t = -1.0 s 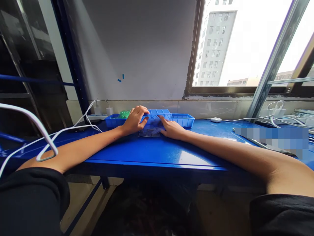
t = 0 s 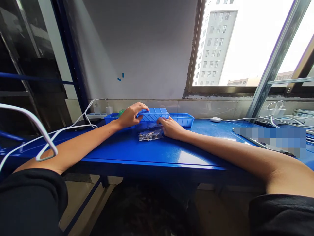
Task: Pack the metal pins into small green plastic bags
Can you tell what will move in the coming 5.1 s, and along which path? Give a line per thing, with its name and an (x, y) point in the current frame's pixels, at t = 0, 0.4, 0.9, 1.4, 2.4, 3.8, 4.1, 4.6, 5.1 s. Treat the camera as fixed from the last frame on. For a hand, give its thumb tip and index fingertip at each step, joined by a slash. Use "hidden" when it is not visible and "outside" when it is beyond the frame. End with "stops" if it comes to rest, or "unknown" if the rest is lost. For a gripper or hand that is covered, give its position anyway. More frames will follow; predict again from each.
blue plastic bin: (153, 118) (149, 115) (150, 115) (153, 117) (153, 109) (147, 114) (151, 117) (153, 120) (154, 119)
left hand: (142, 116)/(149, 112) (134, 114)/(145, 109) (135, 115)/(145, 110) (142, 118)/(149, 109) (148, 121)/(153, 110) (141, 120)/(143, 109) (146, 120)/(149, 110) stops
right hand: (164, 128)/(156, 124) (165, 130)/(152, 118) (165, 130)/(153, 121) (166, 129)/(158, 122) (162, 127)/(158, 123) (155, 130)/(154, 131) (157, 130)/(157, 130) (159, 130)/(159, 130) (160, 131)/(162, 131)

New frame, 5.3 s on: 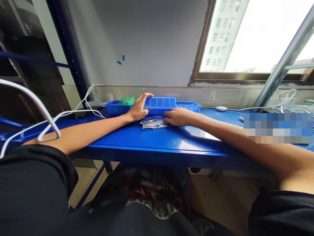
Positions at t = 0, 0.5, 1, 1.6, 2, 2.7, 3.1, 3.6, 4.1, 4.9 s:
left hand: (147, 108)/(153, 95) (149, 110)/(155, 97) (151, 113)/(151, 99) (151, 113)/(154, 104) (151, 113)/(153, 103) (150, 112)/(152, 103) (148, 111)/(148, 103) stops
right hand: (164, 119)/(164, 118) (165, 119)/(165, 118) (166, 119)/(166, 120) (176, 101)/(175, 99) (182, 112)/(181, 108) (174, 115)/(178, 112) (176, 116)/(177, 116) (175, 118)/(175, 118) (174, 118)/(175, 118) (178, 96)/(183, 90)

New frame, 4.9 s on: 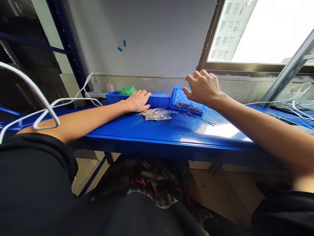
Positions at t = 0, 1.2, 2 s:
right hand: (182, 88)/(188, 82) (191, 94)/(189, 95) (187, 93)/(184, 94)

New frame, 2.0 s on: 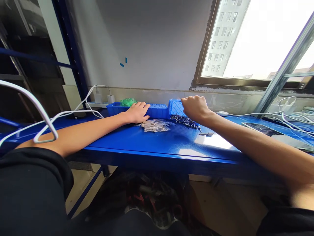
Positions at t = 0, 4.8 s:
blue plastic bin: (184, 110) (195, 112)
right hand: (185, 105)/(182, 106) (180, 112)/(179, 114)

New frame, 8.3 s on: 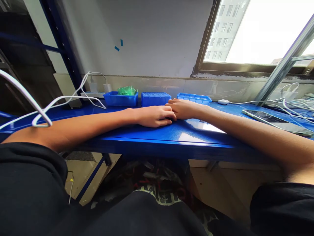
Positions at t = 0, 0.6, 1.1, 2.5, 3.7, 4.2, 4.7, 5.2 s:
single metal pin: hidden hidden hidden hidden (163, 101) (164, 102) (178, 87) hidden
left hand: (171, 122)/(176, 122) (171, 122)/(176, 121) (171, 122)/(176, 121) (168, 108)/(170, 103) (162, 101)/(161, 101) (159, 104)/(159, 109) (156, 95)/(155, 95) (132, 86)/(125, 87)
right hand: (167, 114)/(168, 114) (165, 115)/(167, 115) (165, 115)/(167, 114) (171, 103)/(165, 101) (167, 98)/(166, 103) (167, 101)/(167, 104) (183, 84)/(183, 90) (191, 92)/(189, 94)

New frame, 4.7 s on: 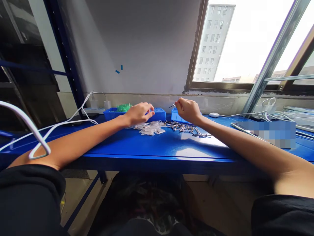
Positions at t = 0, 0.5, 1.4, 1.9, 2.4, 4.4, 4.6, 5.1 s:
blue plastic bin: (154, 115) (154, 115) (152, 115) (152, 102) (151, 102) (153, 112) stops
left hand: (153, 114)/(152, 113) (131, 105)/(125, 106) (128, 112)/(122, 105) unknown
right hand: (176, 103)/(177, 108) (184, 109)/(183, 111) (145, 120)/(141, 106) (149, 104)/(151, 84) (154, 98)/(158, 87) (129, 122)/(124, 116) (129, 124)/(124, 121) (134, 119)/(125, 119)

